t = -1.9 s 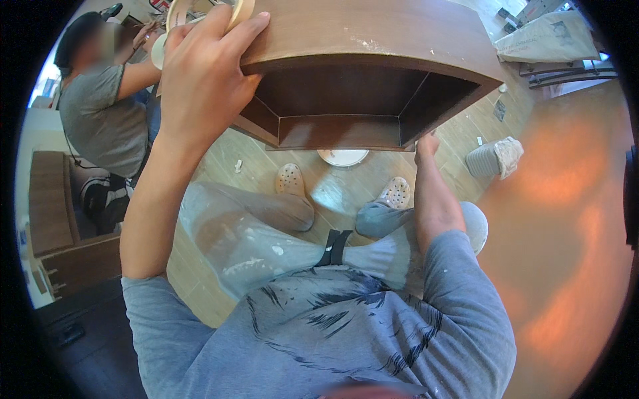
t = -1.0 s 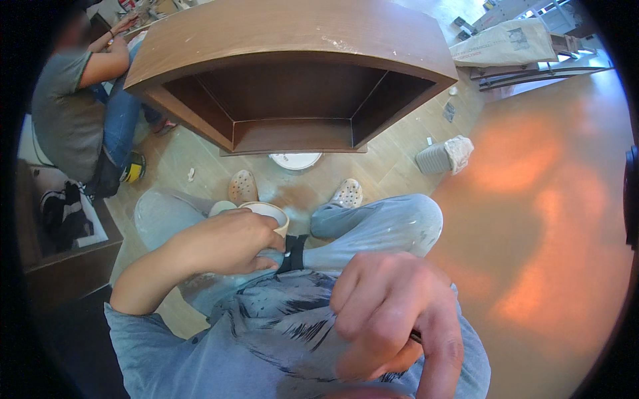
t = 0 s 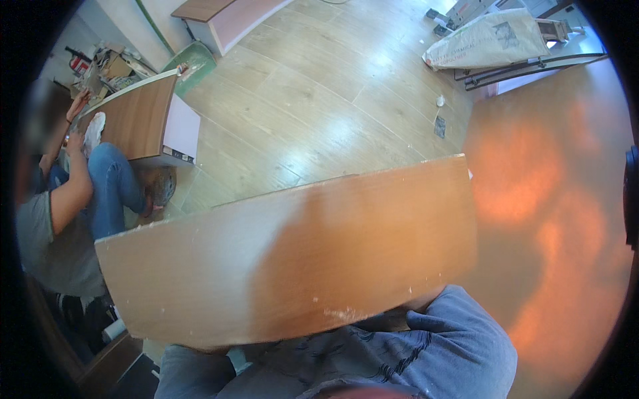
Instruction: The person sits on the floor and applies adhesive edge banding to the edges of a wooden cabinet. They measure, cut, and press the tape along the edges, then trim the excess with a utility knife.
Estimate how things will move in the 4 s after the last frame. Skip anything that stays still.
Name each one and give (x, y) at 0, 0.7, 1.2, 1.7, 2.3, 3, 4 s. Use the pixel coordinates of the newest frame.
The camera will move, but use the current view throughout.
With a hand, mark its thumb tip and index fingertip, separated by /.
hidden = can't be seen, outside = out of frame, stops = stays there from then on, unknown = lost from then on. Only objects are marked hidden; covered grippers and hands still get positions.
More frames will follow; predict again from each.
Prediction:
roll of cream masking tape: (284, 301) (284, 340) (91, 324) (130, 228) (130, 242) (139, 353) (302, 292)
brown open wooden cabinet: (295, 254) (295, 254) (278, 229) (285, 183) (283, 207) (282, 188) (282, 188)
small dark utility knife: hidden (254, 324) hidden hidden hidden (149, 348) (322, 272)
left hand: (309, 306)/(306, 287) (263, 351)/(272, 348) (94, 328)/(93, 292) (138, 223)/(162, 232) (129, 238)/(147, 216) (173, 358)/(183, 338) (313, 316)/(325, 306)
right hand: (307, 286)/(303, 277) (334, 353)/(309, 318) (429, 287)/(477, 251) (245, 317)/(241, 290) (194, 255)/(188, 152) (422, 241)/(428, 240) (312, 299)/(298, 273)

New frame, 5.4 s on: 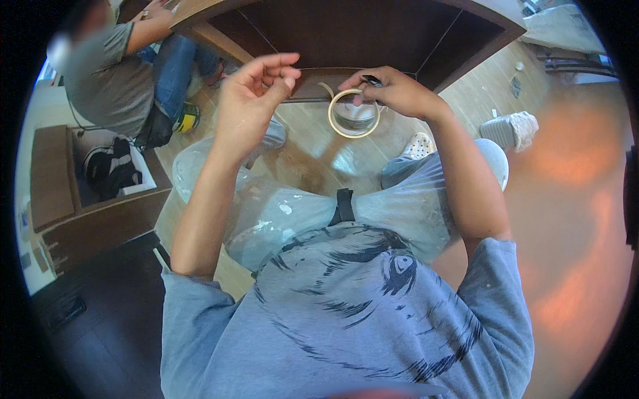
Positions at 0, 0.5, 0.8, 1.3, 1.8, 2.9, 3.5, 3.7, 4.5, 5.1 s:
roll of cream masking tape: (354, 113) (366, 124) (349, 115) (329, 101) (331, 95) (373, 76) (366, 75) (363, 79) (378, 83) (365, 86)
small dark utility knife: (371, 81) (374, 100) (368, 104) (367, 93) (354, 93) (384, 65) (383, 63) (375, 69) hidden hidden
left hand: (298, 84)/(300, 58) (337, 101)/(339, 100) (323, 91)/(323, 93) (311, 84)/(306, 82) (297, 71)/(293, 72) (317, 67)/(311, 67) (308, 70)/(306, 65) (301, 75)/(303, 70) (301, 80)/(301, 78) (304, 78)/(305, 77)
right hand: (361, 100)/(346, 93) (370, 110)/(358, 108) (360, 105)/(353, 107) (359, 107)/(346, 96) (336, 112)/(336, 100) (372, 75)/(386, 80) (363, 69)/(374, 76) (357, 76)/(367, 81) (373, 81)/(376, 73) (366, 84)/(366, 81)

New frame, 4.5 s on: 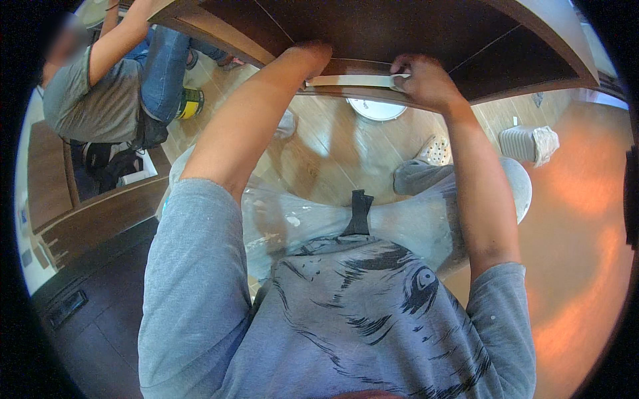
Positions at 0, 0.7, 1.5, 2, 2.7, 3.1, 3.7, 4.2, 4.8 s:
roll of cream masking tape: (398, 82) (385, 84) (382, 85) (382, 86) (383, 86) (384, 86) hidden hidden hidden
right hand: (395, 81)/(399, 72) (386, 83)/(386, 78) (383, 79)/(384, 77) (384, 78)/(384, 78) (384, 78)/(385, 77) (383, 74)/(386, 69) (391, 77)/(390, 71) (396, 80)/(395, 72) (396, 78)/(395, 72)

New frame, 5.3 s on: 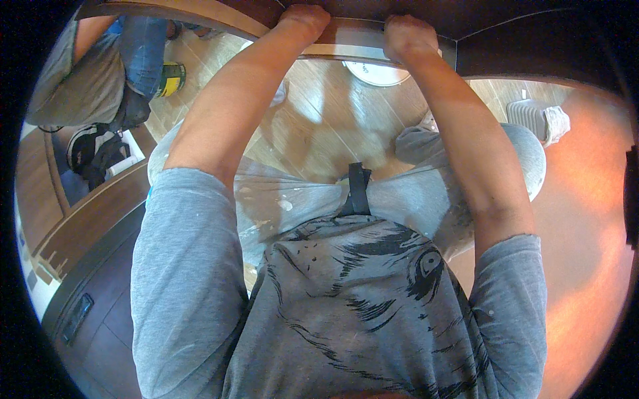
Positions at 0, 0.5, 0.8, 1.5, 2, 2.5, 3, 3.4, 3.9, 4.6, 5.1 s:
roll of cream masking tape: hidden hidden hidden hidden (396, 39) hidden hidden hidden hidden hidden (390, 52)
left hand: (311, 23)/(310, 24) (312, 86)/(318, 52) (303, 86)/(301, 45) (302, 89)/(307, 45) (304, 89)/(300, 46) (302, 89)/(300, 45) (301, 88)/(300, 45) (300, 88)/(300, 45) (299, 87)/(300, 45) (323, 82)/(317, 45) (368, 89)/(376, 52)
right hand: (397, 40)/(395, 35) (394, 38)/(392, 35) (395, 40)/(392, 34) (397, 44)/(397, 36) (383, 38)/(399, 32) (395, 51)/(403, 42) (397, 49)/(401, 42) (401, 49)/(402, 42) unknown

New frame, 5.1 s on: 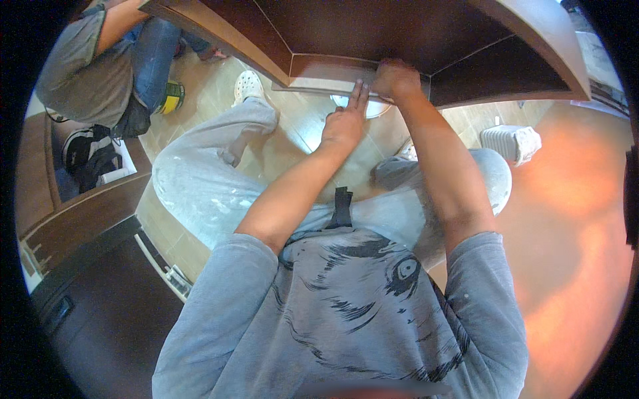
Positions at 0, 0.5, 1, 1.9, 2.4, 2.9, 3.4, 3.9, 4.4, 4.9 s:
roll of cream masking tape: (373, 88) (390, 89) (396, 89) (408, 84) hidden hidden hidden hidden hidden hidden
left hand: (353, 120)/(361, 88) (356, 115)/(360, 83) (356, 116)/(360, 84) (372, 125)/(370, 84) (404, 131)/(400, 103) (399, 126)/(401, 102) (397, 126)/(400, 100) (397, 125)/(401, 101) (397, 129)/(401, 102) (341, 121)/(341, 81)
right hand: (373, 81)/(385, 74) (396, 101)/(407, 89) (391, 91)/(400, 83) (406, 83)/(416, 66) (409, 90)/(411, 77) (410, 93)/(410, 74) (410, 94)/(410, 72) (411, 93)/(410, 73) (411, 94)/(409, 77) (413, 87)/(407, 74)

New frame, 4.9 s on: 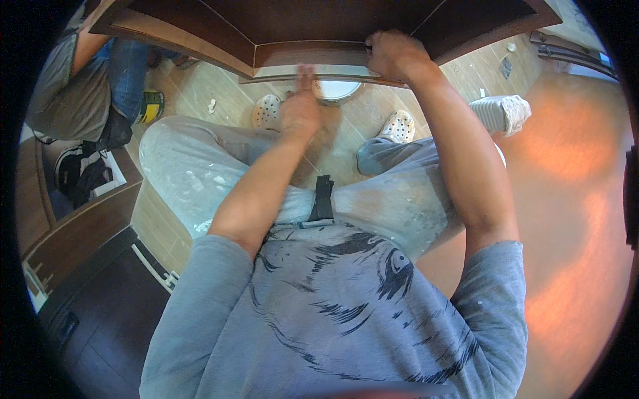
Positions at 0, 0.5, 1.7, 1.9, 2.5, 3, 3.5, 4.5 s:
left hand: (312, 106)/(307, 66) (371, 103)/(371, 75) (404, 110)/(392, 68) (410, 116)/(400, 72) (404, 111)/(392, 65) (404, 117)/(388, 69) stops
right hand: (378, 60)/(373, 48) (378, 63)/(377, 52) (402, 42)/(386, 24) (399, 46)/(389, 34) (397, 38)/(381, 18) (401, 45)/(382, 19) (399, 44)/(384, 27) (401, 45)/(385, 30)

